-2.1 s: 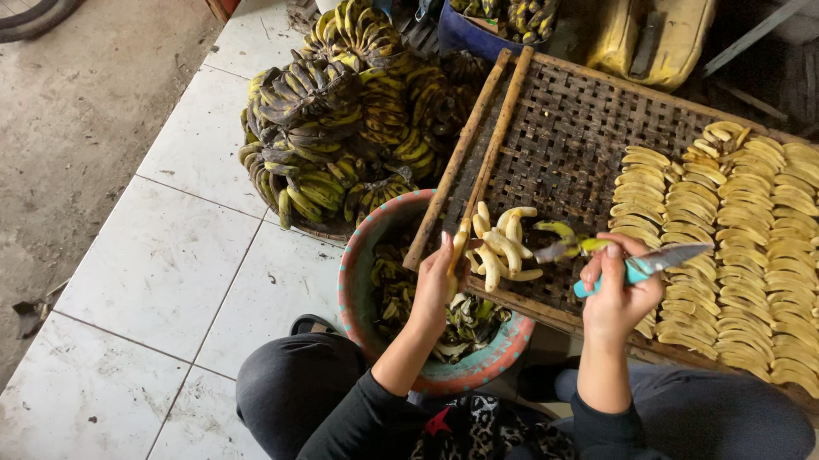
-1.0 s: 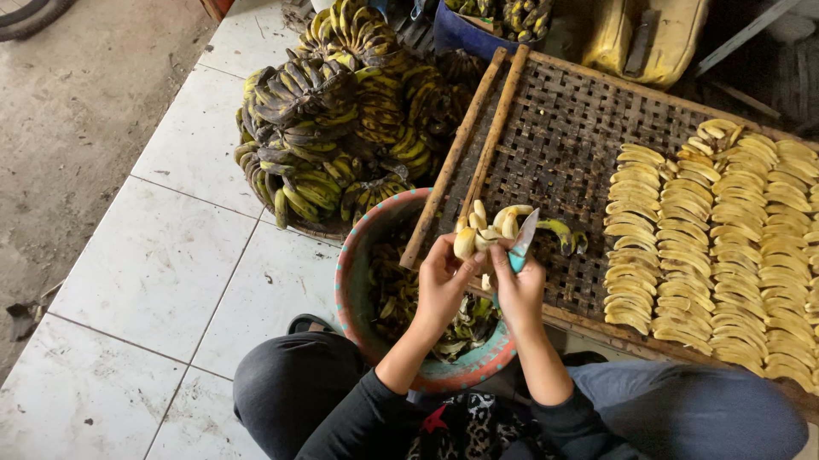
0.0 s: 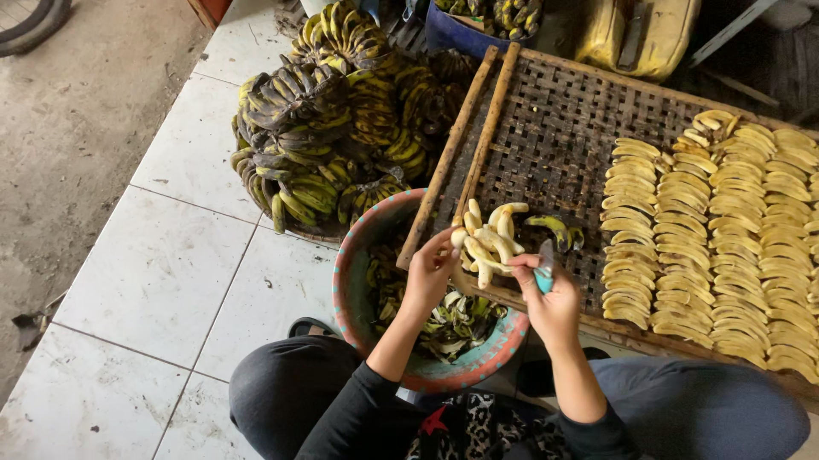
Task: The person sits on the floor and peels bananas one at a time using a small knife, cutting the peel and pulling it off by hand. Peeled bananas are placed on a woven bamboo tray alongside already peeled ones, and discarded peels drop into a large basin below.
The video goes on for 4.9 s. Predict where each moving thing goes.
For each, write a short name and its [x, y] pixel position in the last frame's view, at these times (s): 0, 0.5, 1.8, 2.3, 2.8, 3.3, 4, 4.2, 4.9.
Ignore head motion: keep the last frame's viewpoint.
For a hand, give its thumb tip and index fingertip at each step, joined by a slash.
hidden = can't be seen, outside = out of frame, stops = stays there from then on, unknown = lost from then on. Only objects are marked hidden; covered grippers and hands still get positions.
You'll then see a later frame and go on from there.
small knife with turquoise handle: [545, 267] [571, 228] hidden [507, 267] [499, 297] [489, 255] [483, 261] [480, 264] [494, 244]
small yellow banana: [458, 243] [470, 265] hidden hidden hidden hidden hidden hidden hidden
small green-yellow banana: [548, 224] [545, 223] [485, 243] [468, 260] [401, 287] [444, 273] [450, 280] [456, 276] [419, 285]
left hand: [459, 252]/[457, 228] [466, 247]/[460, 235] [478, 257]/[472, 230] [454, 265]/[468, 242] [405, 276]/[392, 265] [447, 270]/[444, 250] [451, 273]/[446, 261] [458, 274]/[449, 259] [412, 280]/[406, 262]
right hand: [516, 265]/[513, 262] [555, 226]/[564, 212] [502, 255]/[505, 234] [516, 249]/[493, 265] [499, 274]/[489, 298] [472, 258]/[474, 259] [463, 272]/[460, 253] [460, 265]/[459, 255] [470, 244]/[465, 250]

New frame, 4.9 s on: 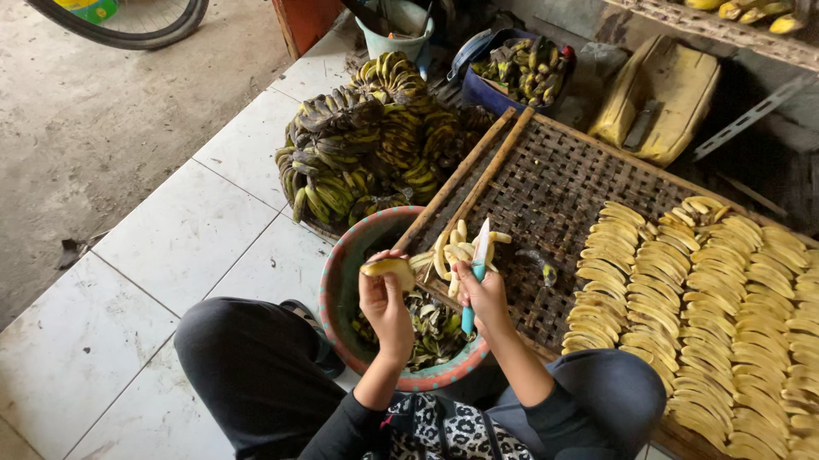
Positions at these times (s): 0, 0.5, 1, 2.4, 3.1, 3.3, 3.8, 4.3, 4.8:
small knife with turquoise handle: [477, 271] [472, 273] [433, 295] [447, 280] [440, 303] [541, 236] [549, 248] [502, 257] [480, 267]
small green-yellow banana: [390, 270] [427, 280] [376, 269] [397, 273] [398, 282] [437, 273] hidden hidden hidden
small blackened banana: [540, 263] [540, 263] [540, 263] [540, 263] [540, 263] [540, 263] [532, 246] [469, 241] [453, 268]
left hand: [390, 272]/[389, 256] [431, 282]/[431, 267] [359, 268]/[364, 249] [395, 272]/[389, 241] [396, 277]/[389, 252] [449, 283]/[442, 261] [494, 272]/[486, 248] [454, 255]/[451, 247] [430, 272]/[431, 269]
right hand: [455, 265]/[451, 271] [447, 279]/[445, 274] [417, 298]/[413, 294] [427, 293]/[428, 276] [442, 318]/[443, 306] [523, 247]/[527, 246] [529, 254]/[551, 245] [478, 263]/[484, 244] [467, 285]/[459, 269]

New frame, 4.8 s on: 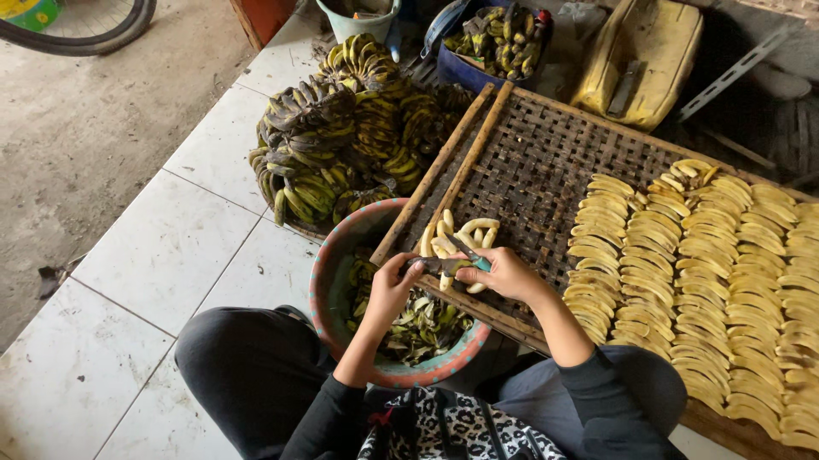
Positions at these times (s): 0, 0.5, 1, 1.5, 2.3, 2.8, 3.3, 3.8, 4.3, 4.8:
small knife with turquoise handle: [471, 254] [482, 262] hidden hidden [445, 217] [458, 168] [470, 125] [471, 138] [463, 132] [458, 133]
small blackened banana: [442, 264] [431, 276] [408, 287] [393, 298] hidden hidden hidden hidden hidden hidden
left hand: [421, 264]/[422, 261] [418, 270]/[423, 280] [405, 293]/[395, 285] [403, 309]/[399, 301] [423, 301]/[421, 285] [418, 322]/[413, 306] [411, 315]/[405, 302] [402, 323]/[393, 325] [406, 339]/[398, 335] [406, 337]/[401, 335]
right hand: [460, 274]/[451, 258] [473, 266]/[454, 266] [433, 294]/[430, 284] [407, 306]/[417, 297] [434, 227]/[436, 228] [314, 122]/[312, 102] [457, 107]/[456, 108] [457, 120]/[461, 135] [430, 134]/[455, 142] [452, 147]/[457, 131]

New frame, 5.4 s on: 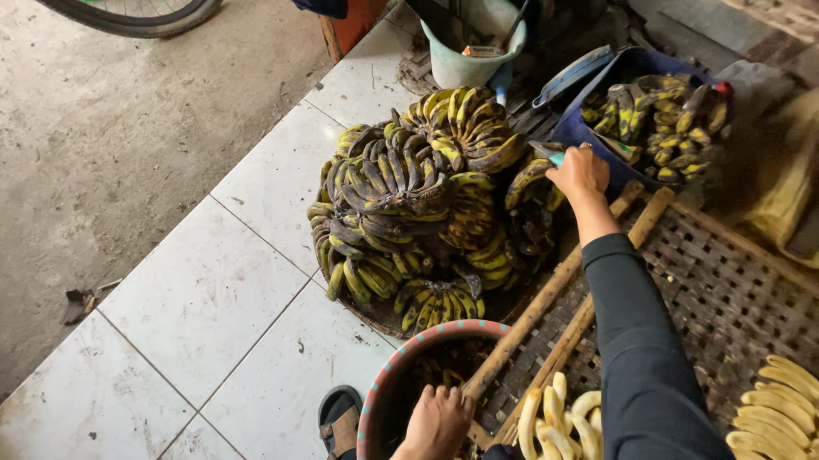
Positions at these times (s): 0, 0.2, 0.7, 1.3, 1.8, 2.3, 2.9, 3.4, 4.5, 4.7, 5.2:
small knife with turquoise handle: [550, 155] [573, 131] [682, 282] [655, 409] [711, 406] outside outside [605, 436] [537, 449] [556, 443] outside
small bunch of spotted bananas: [537, 184] [557, 177] [646, 344] outside [638, 443] [643, 443] outside stops
spotted yellow-green banana: hidden hidden hidden hidden hidden [723, 445] outside [510, 442] [475, 385] [489, 400] [521, 421]
left hand: [461, 427]/[459, 407] [467, 395]/[466, 374] [508, 399]/[506, 375] outside/[577, 421] [587, 457]/[579, 395] [611, 448]/[612, 417] outside/[591, 452] outside [463, 366]/[487, 350] [475, 372]/[508, 358] [508, 427]/[521, 386]
right hand: [545, 169]/[567, 163] [571, 157]/[593, 153] [675, 322]/[713, 305] [652, 442]/[672, 442] [649, 405]/[678, 370] [715, 440]/[742, 440] outside [582, 417]/[575, 427] [504, 453]/[498, 433] [523, 455]/[515, 436] [529, 446]/[549, 422]

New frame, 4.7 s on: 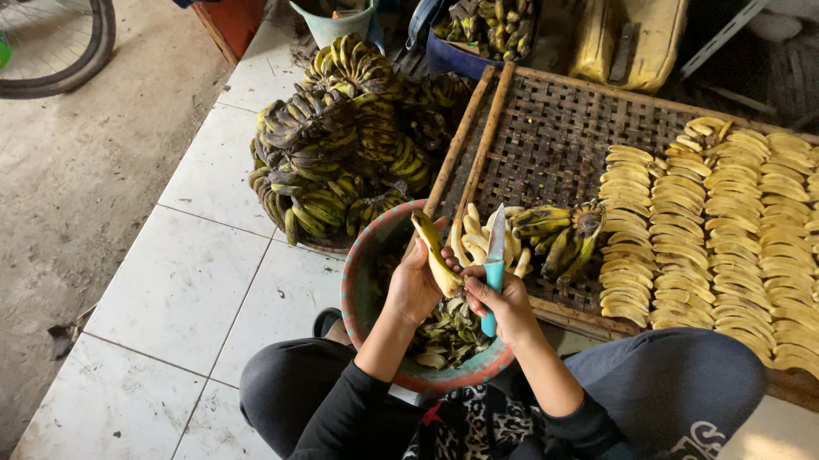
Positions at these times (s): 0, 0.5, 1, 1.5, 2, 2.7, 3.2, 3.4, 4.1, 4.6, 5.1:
small knife with turquoise handle: [494, 264] [499, 253] [503, 250] [556, 308] [598, 334] [483, 279] [489, 306] [544, 276] [616, 258] [558, 260] [494, 263]
spotted yellow-green banana: [436, 256] [456, 247] [419, 249] [433, 264] [443, 281] [450, 268] [444, 252] [471, 236] hidden hidden hidden
spotted yellow-green banana: hidden hidden hidden hidden hidden hidden hidden hidden [576, 245] [506, 272] [468, 265]
left hand: [417, 237]/[441, 222] [449, 256]/[451, 228] [428, 245]/[428, 229] [392, 242]/[406, 233] [423, 250]/[423, 248] [443, 249]/[459, 253] [443, 228]/[430, 215] [482, 216]/[459, 198] [496, 280]/[492, 251] [491, 291]/[496, 259] [459, 282]/[474, 255]
right hand: [473, 282]/[466, 277] [464, 256]/[474, 238] [479, 252]/[479, 255] [524, 301]/[523, 301] [552, 328]/[551, 320] [465, 286]/[468, 276] [475, 311]/[480, 304] [517, 280]/[539, 263] [596, 242]/[596, 242] [528, 282]/[525, 255] [502, 277]/[498, 265]

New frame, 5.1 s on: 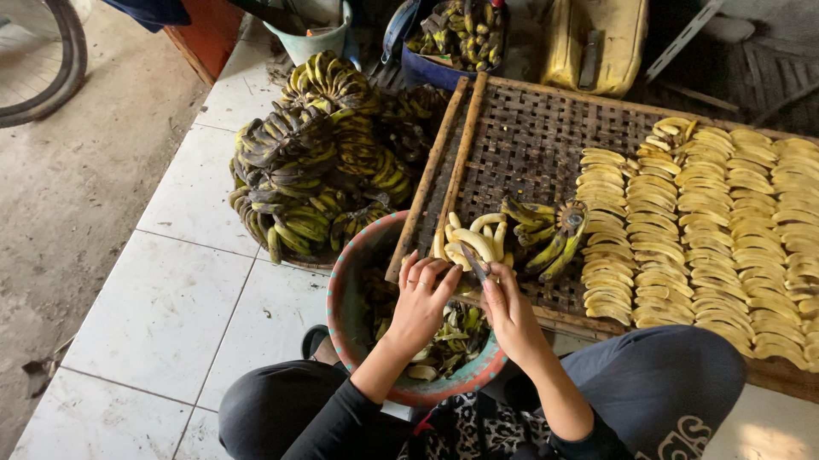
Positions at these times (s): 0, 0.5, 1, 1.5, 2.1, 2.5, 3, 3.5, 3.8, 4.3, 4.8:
small knife with turquoise handle: [479, 270] [477, 297] [457, 311] [478, 261] [469, 272] [478, 268] [490, 240] [478, 263] [495, 273] [498, 287] [519, 203]
spotted yellow-green banana: [453, 273] [438, 295] [390, 265] [430, 261] [388, 257] [415, 252] [446, 261] [438, 261] [403, 258] [409, 255] [454, 268]
left hand: [445, 291]/[458, 264] [436, 305]/[441, 292] [387, 258]/[380, 246] [428, 267]/[433, 249] [390, 251]/[374, 229] [426, 247]/[410, 229] [452, 270]/[444, 250] [445, 265]/[446, 255] [417, 250]/[424, 254] [428, 249]/[429, 248] [470, 270]/[456, 253]
right hand: [488, 284]/[482, 272] [481, 278]/[487, 318] [448, 316]/[469, 329] [443, 263]/[441, 254] [457, 264]/[447, 264] [456, 273]/[453, 264] [461, 247]/[455, 247] [475, 251]/[468, 248] [488, 261]/[483, 262] [483, 295]/[485, 284] [492, 206]/[518, 212]

